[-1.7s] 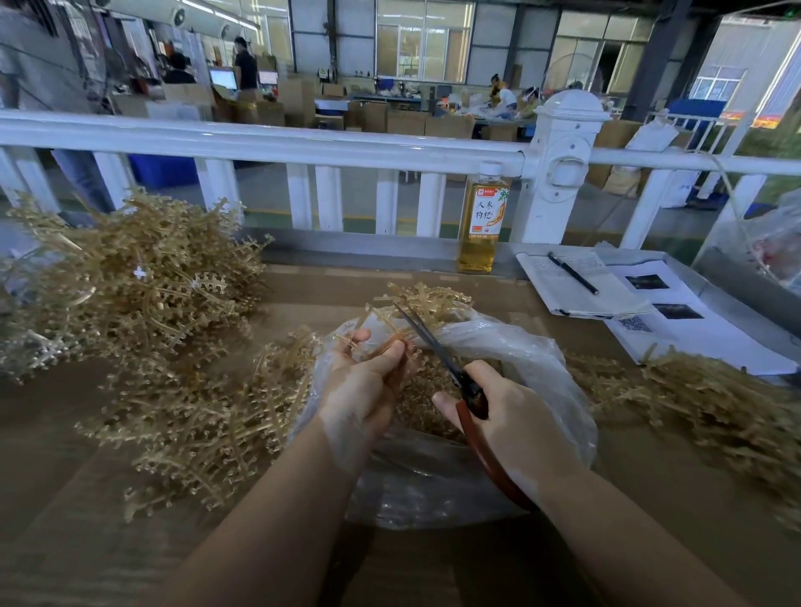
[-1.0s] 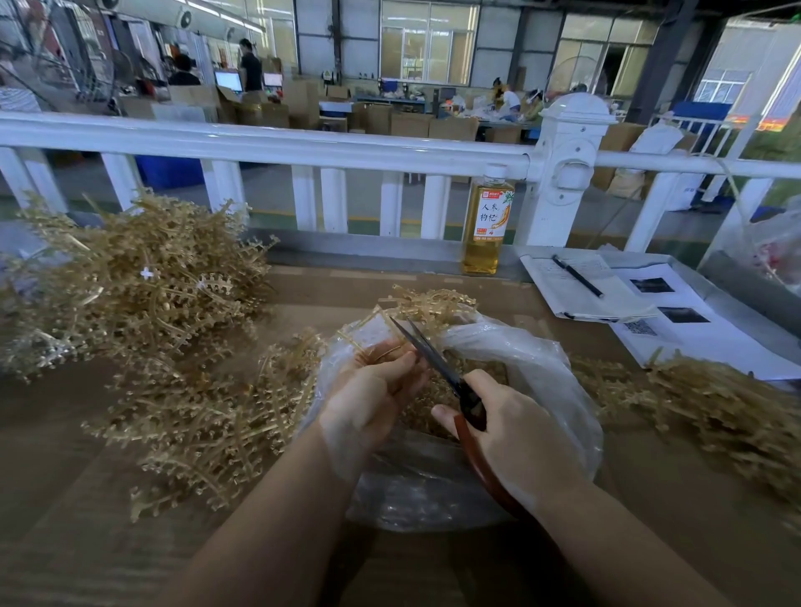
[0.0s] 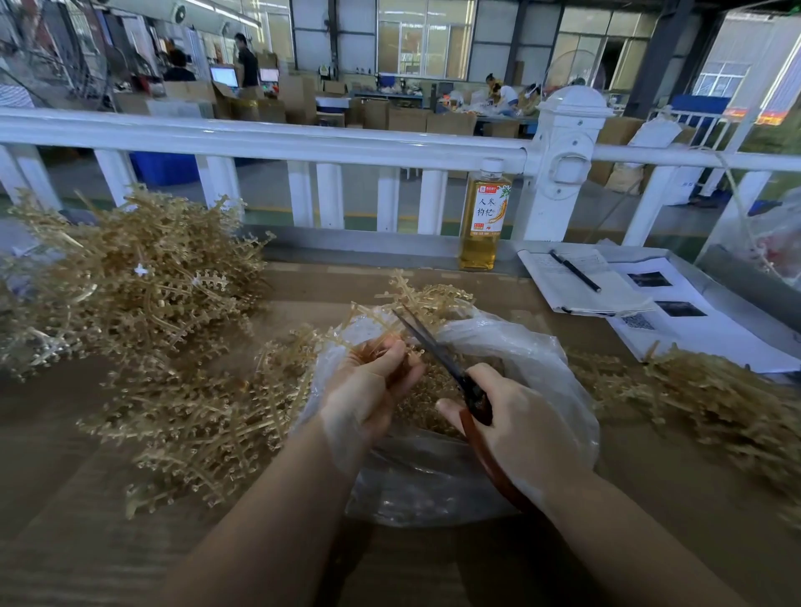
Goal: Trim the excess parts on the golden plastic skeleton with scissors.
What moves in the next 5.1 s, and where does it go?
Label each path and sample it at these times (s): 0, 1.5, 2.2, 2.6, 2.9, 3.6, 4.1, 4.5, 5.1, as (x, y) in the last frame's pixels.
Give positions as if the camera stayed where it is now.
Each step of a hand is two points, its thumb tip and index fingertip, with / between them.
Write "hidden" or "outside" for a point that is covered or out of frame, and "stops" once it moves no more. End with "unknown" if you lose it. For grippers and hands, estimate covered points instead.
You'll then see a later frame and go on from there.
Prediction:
scissors with red-brown handles: (473, 398) (464, 402) (462, 400) (464, 402) (465, 403) (462, 401) (467, 397) (471, 395) (454, 402)
golden plastic skeleton sprig: (390, 330) (384, 341) (384, 342) (385, 342) (385, 342) (385, 344) (392, 347) (402, 343) (404, 361)
left hand: (406, 347)/(400, 345) (409, 356)/(403, 351) (416, 363)/(415, 356) (412, 366)/(411, 357) (414, 366)/(413, 359) (416, 370)/(419, 358) (412, 371)/(408, 345) (407, 349)/(409, 348) (400, 353)/(400, 347)

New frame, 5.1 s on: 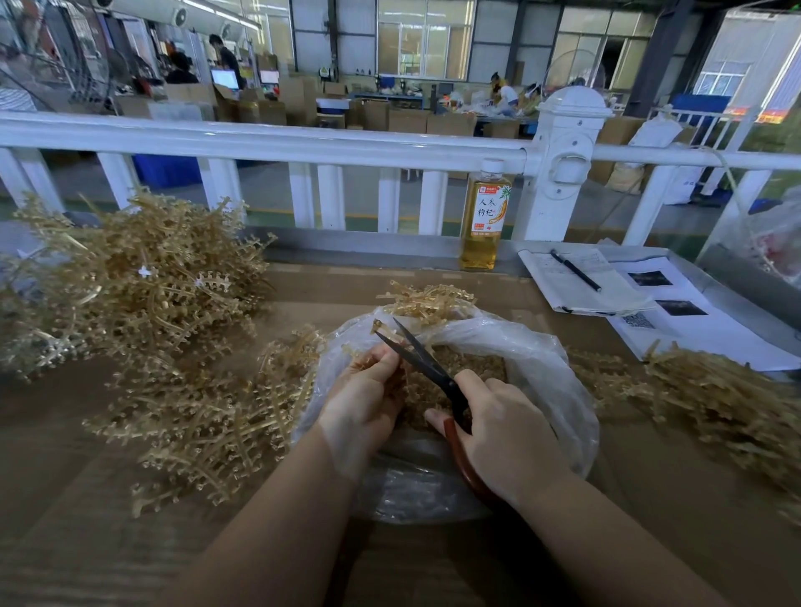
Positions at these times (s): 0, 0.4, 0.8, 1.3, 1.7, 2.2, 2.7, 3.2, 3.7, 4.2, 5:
golden plastic skeleton sprig: (405, 360) (409, 360) (410, 358) (418, 357) (416, 356) (392, 320) (399, 326) (404, 330) stops
left hand: (402, 352)/(402, 347) (402, 352)/(405, 350) (399, 346)/(406, 345) (405, 369)/(413, 351) (420, 378)/(405, 353) (390, 339)/(384, 327) (395, 348)/(395, 334) (400, 354)/(401, 339) (401, 354)/(400, 343) (402, 350)/(404, 346) (404, 354)/(410, 344)
right hand: (425, 407)/(448, 391) (420, 399)/(450, 396) (416, 392)/(441, 394) (424, 383)/(445, 386) (424, 386)/(445, 380) (424, 401)/(445, 397) stops

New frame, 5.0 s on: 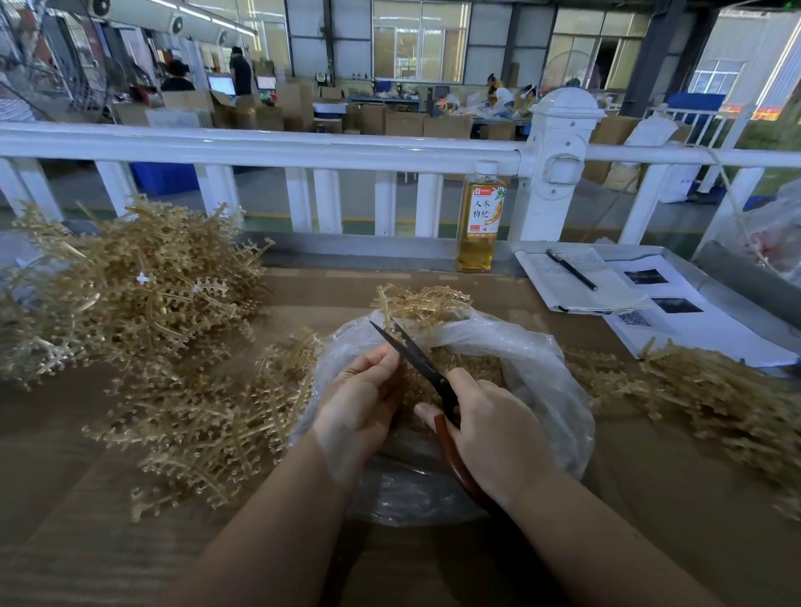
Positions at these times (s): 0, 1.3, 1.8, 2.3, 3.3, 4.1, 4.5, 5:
golden plastic skeleton sprig: (404, 333) (402, 338) (401, 334) (396, 334) (399, 343) (402, 342) (405, 347) (410, 355)
left hand: (400, 355)/(406, 346) (399, 357)/(384, 356) (396, 358)/(399, 338) (388, 353)/(369, 345) (391, 363)/(378, 355) (391, 345)/(391, 339) (390, 353)/(389, 348) (396, 358)/(394, 356)

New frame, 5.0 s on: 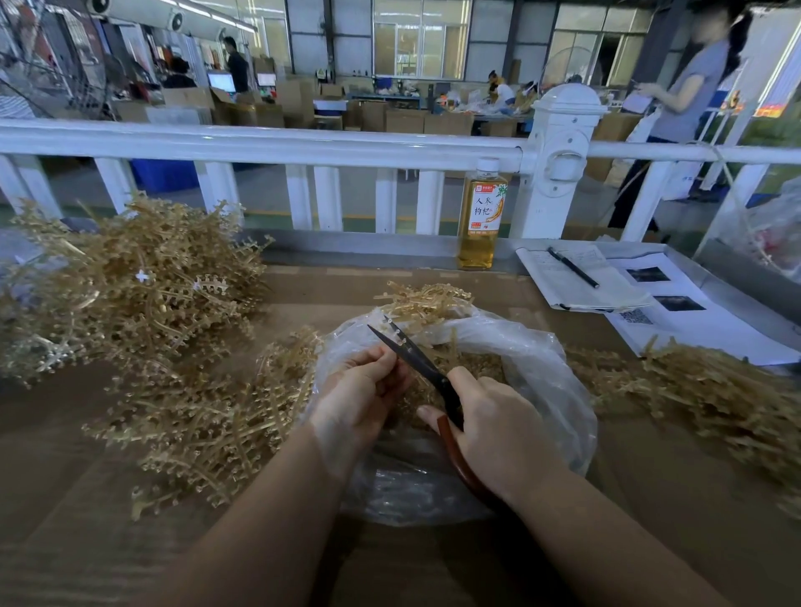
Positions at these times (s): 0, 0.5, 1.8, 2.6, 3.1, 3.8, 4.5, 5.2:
scissors with red-brown handles: (449, 398) (445, 395) (442, 392) (443, 394) (446, 396) (449, 351) (506, 333) (499, 334)
golden plastic skeleton sprig: (411, 353) (410, 352) (406, 353) (408, 360) (409, 368) (416, 344) (451, 352) (440, 341)
left hand: (397, 355)/(395, 354) (397, 355)/(397, 355) (397, 350)/(401, 354) (399, 353)/(402, 355) (393, 359)/(400, 356) (403, 326)/(416, 327) (416, 344)/(427, 340) (427, 359)/(412, 315)
right hand: (418, 403)/(441, 391) (416, 396)/(439, 384) (410, 395)/(435, 389) (410, 395)/(439, 389) (413, 396)/(442, 394) (415, 359)/(426, 343) (471, 340)/(469, 316) (470, 349)/(468, 328)

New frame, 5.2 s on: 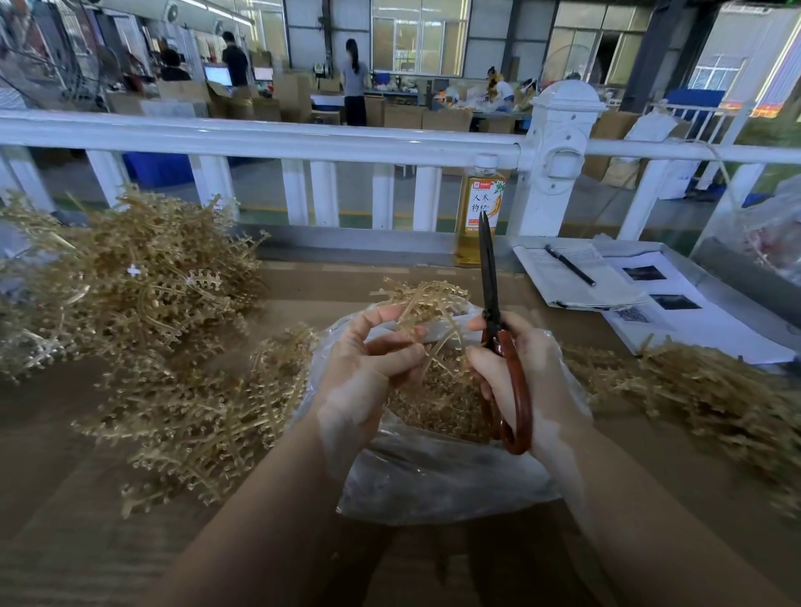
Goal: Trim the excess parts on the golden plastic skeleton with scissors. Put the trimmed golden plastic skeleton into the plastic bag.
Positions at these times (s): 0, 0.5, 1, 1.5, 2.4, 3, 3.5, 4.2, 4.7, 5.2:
scissors with red-brown handles: (496, 332) (478, 347) (469, 367) (497, 349) (474, 356) (464, 363) (464, 366) (463, 369) (464, 370) (459, 327)
golden plastic skeleton sprig: (436, 338) (419, 332) (406, 325) (432, 297) (422, 291) hidden hidden hidden hidden hidden
golden plastic skeleton sprig: hidden hidden hidden hidden hidden hidden hidden (260, 382) (309, 352) (420, 358)
left hand: (423, 356)/(408, 311) (406, 342)/(393, 305) (388, 330)/(375, 321) (439, 316)/(420, 288) (405, 311)/(421, 314) (393, 344)/(427, 325) (412, 360)/(421, 350) (271, 390)/(239, 392) (310, 300)/(309, 289) (421, 320)/(424, 328)
right hand: (466, 346)/(464, 326) (446, 349)/(453, 341) (437, 372)/(453, 370) (463, 351)/(476, 350) (455, 360)/(462, 351) (456, 361)/(466, 355) (452, 364)/(467, 355) (453, 364)/(466, 355) (452, 365)/(466, 356) (423, 328)/(435, 331)

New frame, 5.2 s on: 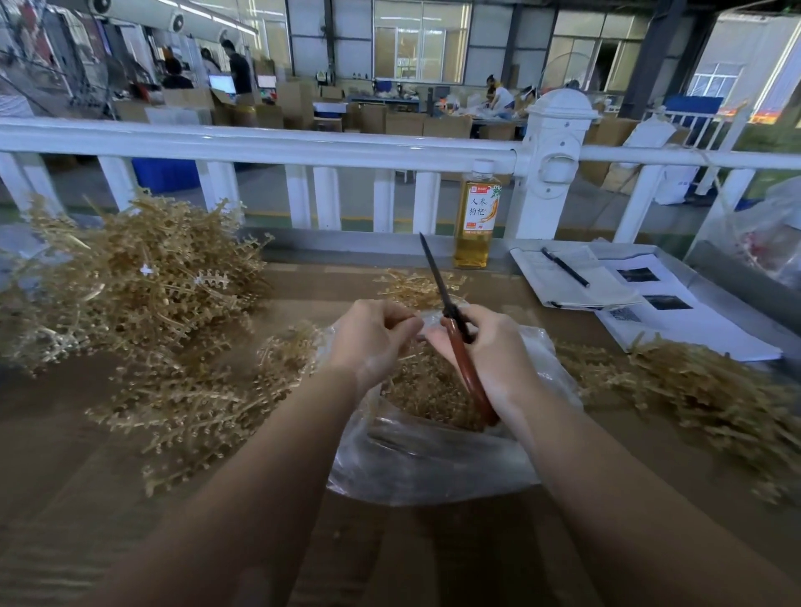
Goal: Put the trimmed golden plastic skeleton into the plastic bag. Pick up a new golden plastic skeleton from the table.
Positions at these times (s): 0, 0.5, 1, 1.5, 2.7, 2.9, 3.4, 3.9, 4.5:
scissors with red-brown handles: (454, 323) (451, 329) (487, 304) (468, 317) (458, 326) (472, 319) (460, 323) (465, 320) (466, 361)
golden plastic skeleton sprig: (418, 353) (421, 354) (418, 315) (418, 340) (406, 341) (416, 349) (414, 346) (419, 341) (400, 345)
left hand: (419, 317)/(422, 324) (405, 320)/(410, 314) (367, 310)/(397, 342) (434, 354)/(431, 353) (431, 362)/(438, 352) (409, 337)/(408, 335) (409, 325)/(409, 329) (439, 358)/(433, 355) (403, 335)/(404, 337)
right hand: (421, 324)/(432, 327) (429, 364)/(428, 330) (442, 318)/(452, 292) (435, 351)/(442, 313) (416, 341)/(431, 324) (442, 354)/(449, 322) (434, 351)/(433, 323) (434, 352)/(441, 317) (424, 364)/(447, 367)

